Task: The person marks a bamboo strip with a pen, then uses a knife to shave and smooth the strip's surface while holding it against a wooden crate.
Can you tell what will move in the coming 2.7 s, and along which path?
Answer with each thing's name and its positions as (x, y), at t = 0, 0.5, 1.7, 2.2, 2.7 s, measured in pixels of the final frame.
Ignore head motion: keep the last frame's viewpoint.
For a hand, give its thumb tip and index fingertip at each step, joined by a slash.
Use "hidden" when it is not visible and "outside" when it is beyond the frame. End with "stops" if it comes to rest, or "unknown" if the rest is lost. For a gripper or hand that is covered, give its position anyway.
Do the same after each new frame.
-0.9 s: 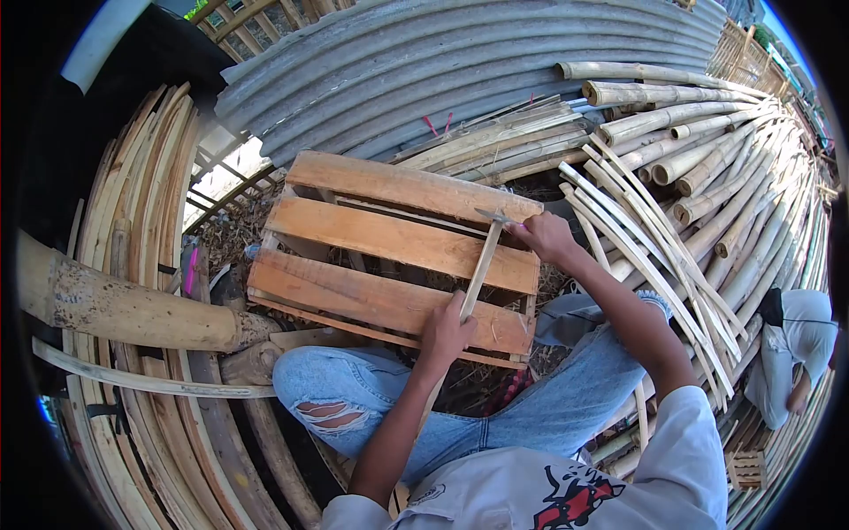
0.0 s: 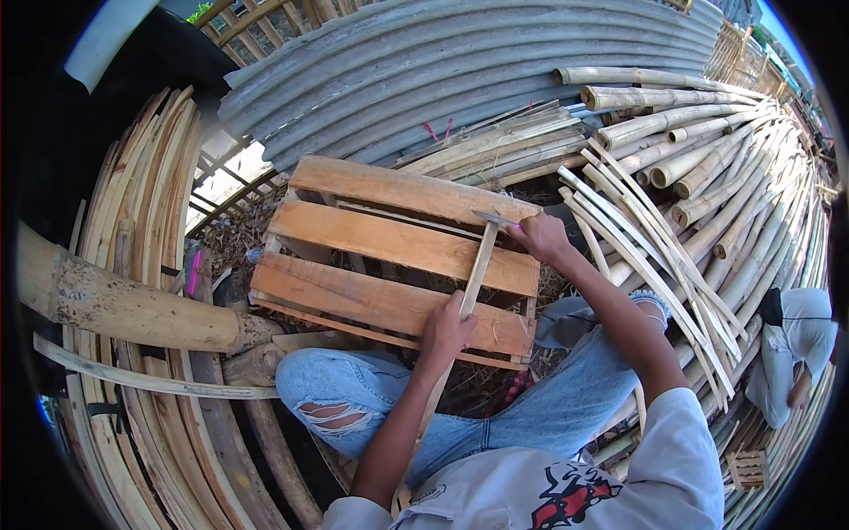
knife with pink handle: (504, 223) (486, 267) (479, 288) (481, 278) (509, 231)
right hand: (506, 226)/(527, 238) (491, 277)/(504, 277) (493, 286)/(507, 288) (497, 285)/(510, 288) (517, 245)/(527, 251)

